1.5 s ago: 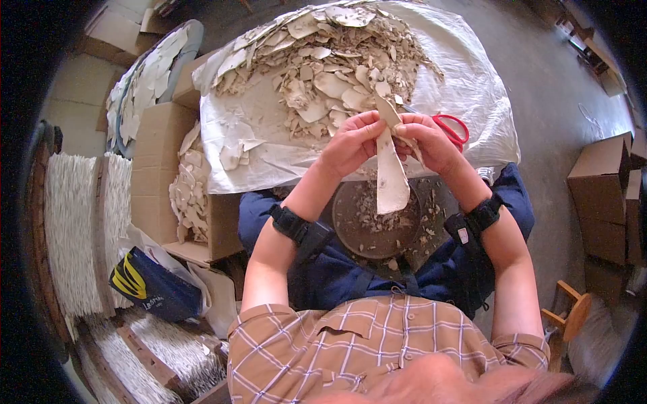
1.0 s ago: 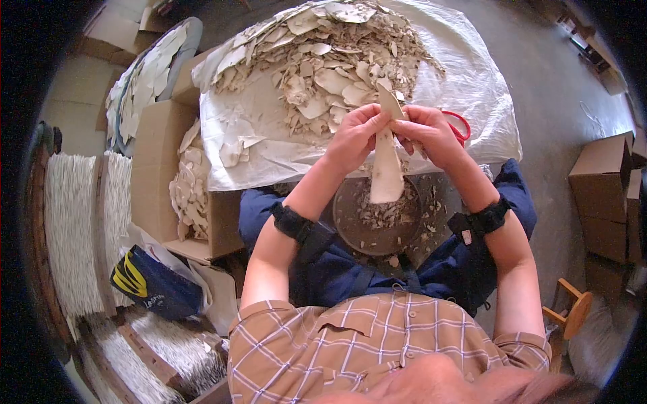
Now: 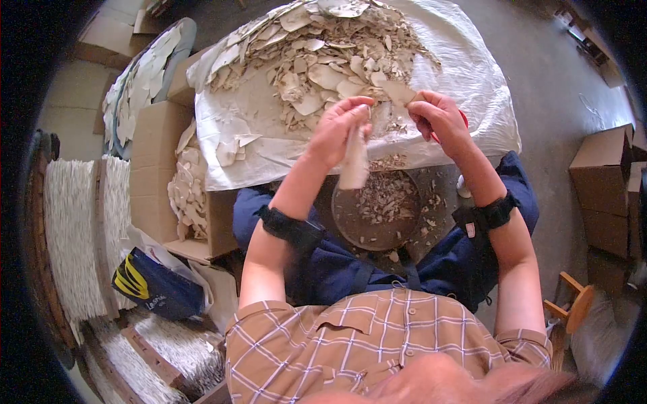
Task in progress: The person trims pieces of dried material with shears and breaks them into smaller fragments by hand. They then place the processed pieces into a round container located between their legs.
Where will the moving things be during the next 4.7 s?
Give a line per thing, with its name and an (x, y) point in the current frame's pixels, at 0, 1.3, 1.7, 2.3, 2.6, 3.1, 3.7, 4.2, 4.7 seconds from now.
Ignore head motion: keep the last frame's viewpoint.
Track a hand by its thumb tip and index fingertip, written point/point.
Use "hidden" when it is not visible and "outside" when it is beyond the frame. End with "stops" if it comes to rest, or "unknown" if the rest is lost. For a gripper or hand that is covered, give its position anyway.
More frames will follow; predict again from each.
long narrow dried slice: (355, 154) (322, 160) (323, 157) (330, 166) (322, 191) (262, 163) (347, 157) (379, 128) (365, 104)
small dried slice fragment: (398, 93) (347, 109) (328, 92) (340, 101) (369, 151) hidden hidden hidden hidden
left hand: (364, 108)/(371, 102) (341, 106)/(349, 109) (328, 100)/(329, 97) (332, 106)/(342, 112) (364, 148)/(362, 159) (200, 145)/(212, 152) (318, 88)/(354, 82) (374, 141)/(377, 136) (375, 110)/(377, 108)
right hand: (413, 99)/(415, 110) (438, 82)/(432, 88) (386, 199)/(378, 199) (392, 200)/(383, 201) (410, 150)/(403, 149) (409, 138)/(403, 138) (361, 161)/(358, 167) (402, 110)/(397, 120) (403, 106)/(398, 111)

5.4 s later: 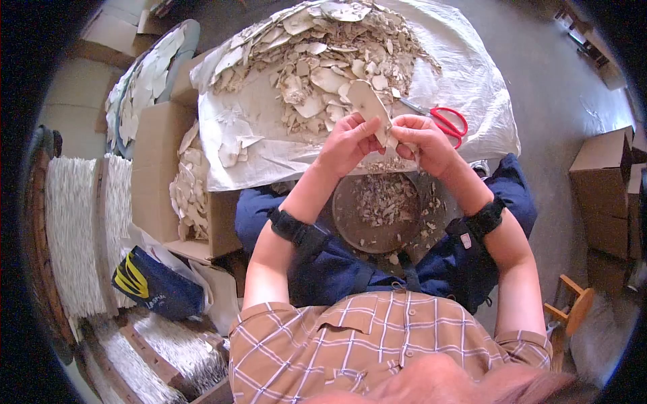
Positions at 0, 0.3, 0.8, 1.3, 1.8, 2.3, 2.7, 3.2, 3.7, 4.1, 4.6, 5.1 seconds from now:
red-handled shears: (435, 117) (435, 117) (435, 117) (435, 117) (435, 117) (435, 117) (435, 117) (429, 117) (427, 133) (426, 107) (408, 116) (417, 128)
long narrow dried slice: (371, 111) (359, 102) (363, 109) (369, 128) hidden hidden hidden hidden hidden hidden hidden hidden
wide rounded dried slice: hidden hidden hidden hidden hidden (294, 94) (293, 89) (308, 85) (336, 75) (355, 84) (357, 104) (346, 118)
left hand: (373, 118)/(381, 117) (365, 112)/(373, 110) (373, 119)/(378, 119) (373, 136)/(384, 134) (189, 155)/(192, 152) (307, 112)/(299, 115) (294, 96)/(279, 94) (277, 91)/(274, 83) (319, 101)/(320, 85) (347, 114)/(347, 93) (348, 99)/(353, 92) (336, 98)/(341, 98)
right hand: (396, 126)/(390, 129) (403, 117)/(396, 124) (388, 129)/(388, 131) (395, 143)/(393, 151) (390, 162)/(393, 167) (394, 201)/(384, 193) (405, 173)/(401, 166) (448, 130)/(448, 113) (443, 156)/(445, 137) (410, 125)/(413, 107) (392, 131)/(397, 117) (404, 139)/(416, 112)

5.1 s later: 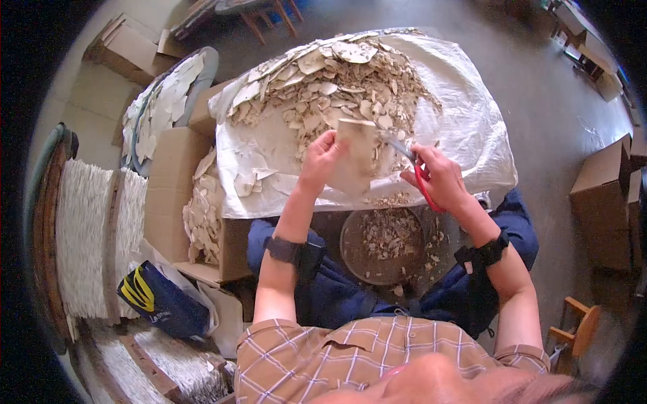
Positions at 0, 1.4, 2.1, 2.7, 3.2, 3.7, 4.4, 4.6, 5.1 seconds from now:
red-handled shears: (417, 165) (429, 146) (398, 182) (395, 185) (397, 189) (395, 183) (394, 187) stops
wide rounded dried slice: (354, 157) (372, 150) (334, 144) (341, 149) (345, 150) (342, 145) (342, 150) (340, 150) (340, 129)
left hand: (345, 139)/(349, 138) (343, 132)/(354, 119) (325, 128)/(330, 125) (338, 131)/(344, 130) (344, 135)/(347, 131) (344, 134)/(344, 130) (343, 137)/(342, 135) (343, 138)/(345, 137) (338, 131)/(340, 131)
right hand: (405, 175)/(416, 150) (417, 157)/(413, 138) (388, 192)/(395, 174) (389, 198)/(394, 178) (389, 198)/(400, 185) (386, 188)/(398, 177) (383, 194)/(403, 192) (384, 193)/(402, 191) (390, 195)/(400, 193)

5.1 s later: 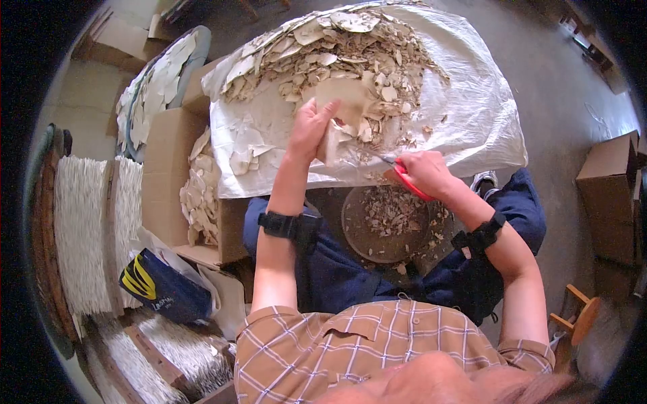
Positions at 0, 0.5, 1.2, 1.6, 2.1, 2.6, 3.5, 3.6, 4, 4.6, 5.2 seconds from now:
red-handled shears: (398, 168) (410, 157) (409, 160) (410, 150) (417, 112) (418, 113) (428, 108) (424, 111) (424, 120) (442, 109) (452, 113)
wide rounded dried slice: (341, 101) (346, 108) (351, 111) (346, 96) (367, 98) (375, 113) (382, 113) (383, 114) (365, 100) (344, 95) (333, 109)
squarish dried piece with brown spot: hidden (319, 153) (323, 152) (334, 142) (362, 150) (354, 170) (356, 169) (357, 166) (370, 152) (400, 113) (413, 114)
left hand: (338, 102)/(341, 103) (338, 107)/(342, 107) (345, 110)/(346, 110) (337, 97)/(338, 100) (368, 109)/(367, 105) (383, 131)/(387, 133) (380, 128)/(381, 123) (382, 127)/(383, 122) (366, 110)/(365, 109) (338, 104)/(340, 105) (328, 118)/(323, 118)
right hand: (396, 172)/(406, 170) (398, 164)/(415, 164) (397, 166)/(417, 170) (404, 151)/(421, 152) (394, 120)/(397, 127) (401, 122)/(398, 124) (411, 110)/(412, 116) (407, 121)/(410, 125) (401, 126)/(400, 132) (418, 114)/(422, 117) (434, 114)/(436, 116)

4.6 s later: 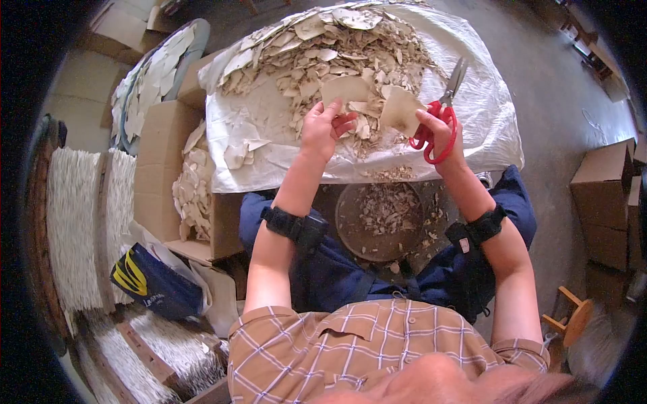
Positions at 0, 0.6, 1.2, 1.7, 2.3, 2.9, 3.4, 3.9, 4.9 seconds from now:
red-handled shears: (444, 108) (453, 113) (443, 115) (429, 121) (410, 146) (407, 154) (401, 158) (409, 156) (407, 158)
wide rounded dried slice: (345, 91) (334, 104) hidden hidden hidden hidden hidden hidden hidden
squarish dried piece with brown spot: (401, 111) (413, 112) (401, 120) (389, 122) (356, 93) (356, 103) (352, 112) (342, 98) (355, 116)
left hand: (338, 100)/(340, 100) (329, 113)/(323, 113) (286, 116)/(294, 111) (371, 111)/(371, 105) (344, 95)/(345, 88) (341, 96)/(343, 90) (347, 100)/(343, 100) (330, 91)/(329, 91) (349, 107)/(348, 105)
right hand: (420, 113)/(423, 115) (434, 113)/(437, 116) (422, 120)/(425, 126) (411, 122)/(411, 131) (396, 148)/(414, 153) (393, 160)/(412, 159) (389, 165)/(407, 166) (399, 163)/(415, 161) (399, 165)/(413, 174)

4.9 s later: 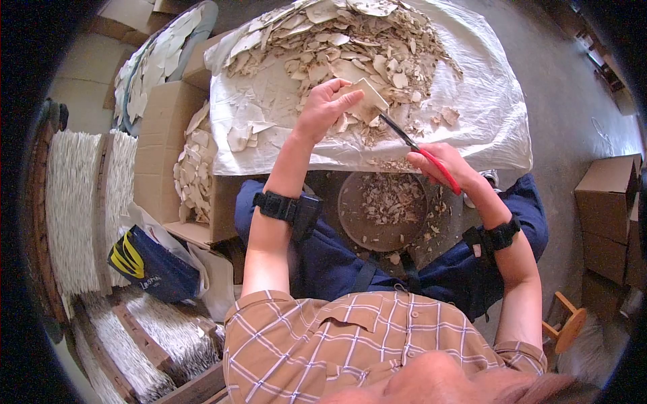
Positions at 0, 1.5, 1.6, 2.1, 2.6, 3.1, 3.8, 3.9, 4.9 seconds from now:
red-handled shears: (417, 149) (423, 142) (425, 138) (429, 130) (440, 101) (436, 102) (460, 118) (465, 119) (404, 125)
squarish dried piece with brown spot: (366, 102) (366, 100) (365, 97) (364, 80) (400, 92) (394, 86) hidden hidden hidden
left hand: (360, 93)/(359, 91) (362, 93)/(360, 91) (361, 87)/(358, 86) (353, 71)/(353, 72) (390, 82)/(387, 84) (380, 86)/(384, 93) (268, 125)/(271, 130) (198, 149)/(209, 146) (359, 96)/(374, 104)
right hand: (409, 156)/(421, 166) (418, 147)/(433, 144) (423, 146)/(432, 143) (432, 151)/(439, 158) (412, 108)/(417, 112) (417, 108)/(413, 106) (439, 123)/(442, 125) (447, 126)/(449, 127) (383, 148)/(390, 142)

